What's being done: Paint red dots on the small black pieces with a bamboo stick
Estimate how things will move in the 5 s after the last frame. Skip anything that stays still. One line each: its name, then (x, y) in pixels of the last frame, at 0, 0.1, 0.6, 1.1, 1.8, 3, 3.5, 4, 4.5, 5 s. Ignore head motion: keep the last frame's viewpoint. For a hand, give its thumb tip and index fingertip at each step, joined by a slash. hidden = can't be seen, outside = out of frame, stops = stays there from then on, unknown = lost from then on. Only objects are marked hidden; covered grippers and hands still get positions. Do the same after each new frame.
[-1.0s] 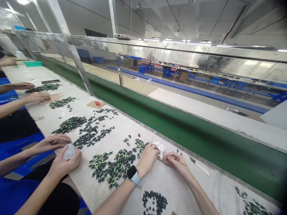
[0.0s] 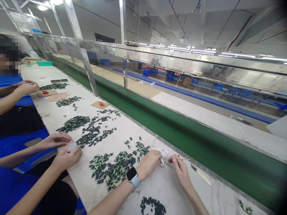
thin bamboo stick: (178, 159) (178, 159) (179, 161) (197, 164) (178, 162) hidden hidden outside outside outside
left hand: (165, 162)/(165, 156) (165, 162)/(165, 155) (166, 161)/(165, 154) (165, 160)/(165, 153) (168, 163)/(168, 156) (140, 214)/(139, 211) outside outside outside outside
right hand: (171, 157)/(169, 158) (169, 157)/(167, 156) (172, 159)/(169, 159) (184, 159)/(181, 159) (171, 161)/(169, 159) unknown

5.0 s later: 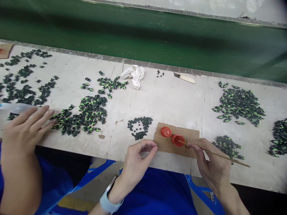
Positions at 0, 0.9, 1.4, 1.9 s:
thin bamboo stick: (214, 153) (244, 177) (243, 177) hidden
small black piece: (157, 146) (177, 157) (179, 160) (178, 160)
left hand: (156, 148)/(157, 148) (179, 157)/(178, 159) (183, 160)/(179, 161) (185, 160)/(177, 163)
right hand: (190, 146)/(188, 147) (249, 170)/(225, 171) (239, 170)/(221, 171) unknown

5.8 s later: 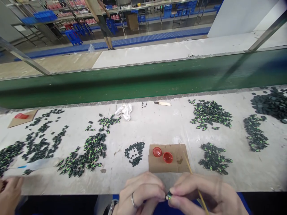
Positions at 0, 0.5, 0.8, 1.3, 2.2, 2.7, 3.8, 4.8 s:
thin bamboo stick: hidden hidden (216, 135) (206, 164) (185, 159) (198, 161) (201, 182) (208, 149)
black and green toy insect body: (170, 195) (195, 143) (201, 129) stops
small black piece: hidden hidden hidden hidden hidden (157, 165) (157, 167) (144, 167)
left hand: (163, 195)/(168, 201) (134, 156)/(136, 153) (131, 167)/(133, 165) (129, 167)/(134, 171) (148, 168)/(153, 173) (158, 162)/(158, 167) (159, 164)/(159, 167) (145, 165)/(146, 168)

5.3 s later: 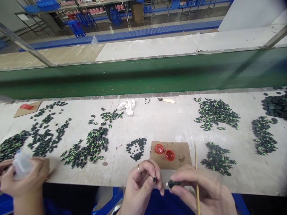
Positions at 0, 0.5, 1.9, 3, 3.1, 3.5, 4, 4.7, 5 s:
thin bamboo stick: hidden hidden hidden (217, 139) (219, 134) (216, 145) (206, 160) (189, 157) (191, 155)
small black piece: (154, 180) (157, 180) (169, 179) hidden hidden hidden hidden hidden hidden
black and green toy insect body: hidden hidden (172, 179) (203, 133) (204, 132) stops
small black piece: hidden hidden hidden hidden hidden hidden hidden (157, 166) (158, 160)
left hand: (154, 176)/(154, 180) (156, 176)/(157, 182) (167, 180)/(167, 182) (134, 156)/(136, 154) (132, 160)/(134, 158) (133, 163)/(136, 162) (132, 162)/(137, 168) (154, 166)/(158, 169) (157, 159)/(158, 162)

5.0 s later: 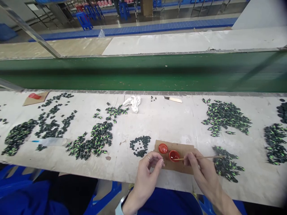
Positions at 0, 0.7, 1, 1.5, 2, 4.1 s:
thin bamboo stick: (198, 158) (219, 174) (219, 174) (222, 188) hidden (223, 185)
small black piece: (163, 159) (169, 165) (168, 165) (169, 167) (158, 159) (173, 181)
left hand: (162, 159)/(163, 162) (171, 164)/(170, 167) (170, 164)/(170, 167) (172, 165)/(170, 168) (159, 158)/(159, 161) (174, 179)/(175, 182)
right hand: (188, 154)/(186, 162) (203, 165)/(193, 171) (202, 168)/(190, 173) (193, 175)/(188, 181) unknown

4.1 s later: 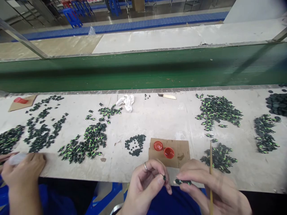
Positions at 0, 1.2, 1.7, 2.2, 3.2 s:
thin bamboo stick: (211, 179) (202, 183) (207, 185) (212, 187) hidden
small black piece: (164, 178) (169, 175) (176, 180) (174, 185) (170, 182)
black and green toy insect body: (182, 182) (172, 176) (181, 180) (178, 186) (178, 185)
left hand: (164, 177)/(166, 179) (173, 172)/(170, 175) (179, 181)/(175, 183) (174, 184)/(174, 189) (171, 181)/(171, 184)
right hand: (181, 188)/(178, 179) (184, 181)/(169, 180) unknown

